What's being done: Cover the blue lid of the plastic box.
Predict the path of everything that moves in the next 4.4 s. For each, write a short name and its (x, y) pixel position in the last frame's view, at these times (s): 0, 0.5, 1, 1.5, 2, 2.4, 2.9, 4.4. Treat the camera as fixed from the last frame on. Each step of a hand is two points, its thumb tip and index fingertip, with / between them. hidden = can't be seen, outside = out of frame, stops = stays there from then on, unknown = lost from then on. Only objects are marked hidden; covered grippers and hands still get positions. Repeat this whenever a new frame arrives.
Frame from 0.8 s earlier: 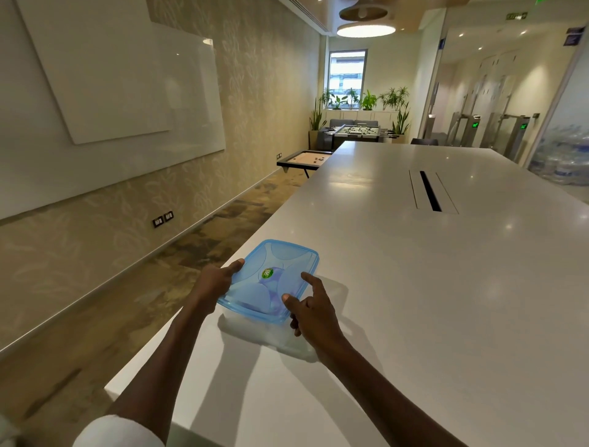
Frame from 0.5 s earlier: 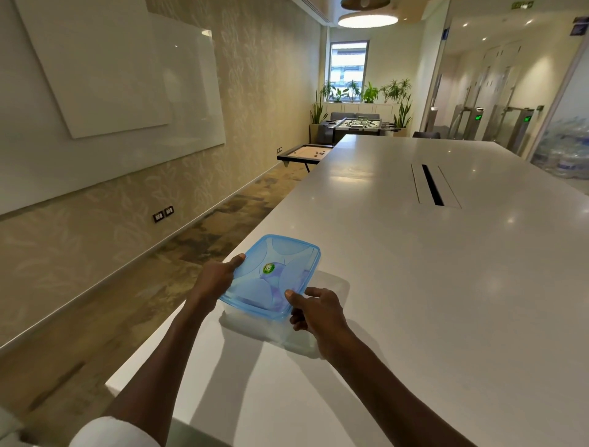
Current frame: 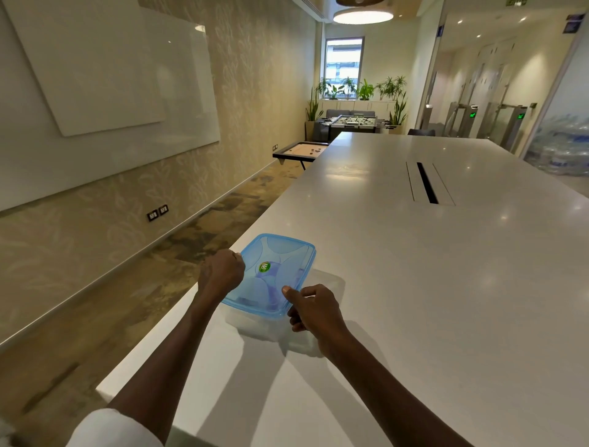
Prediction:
left hand: (234, 255)/(231, 272) (237, 252)/(233, 268) (239, 251)/(236, 269) (248, 245)/(249, 252) (265, 228)/(255, 240) (266, 236)/(258, 245) (265, 231)/(257, 243) (237, 256)/(229, 268)
right hand: (286, 285)/(295, 299) (307, 248)/(315, 257) (309, 254)/(314, 258) (309, 254)/(315, 258) (309, 253)/(315, 258) (309, 252)/(316, 258) (309, 250)/(317, 258) (279, 291)/(285, 304)

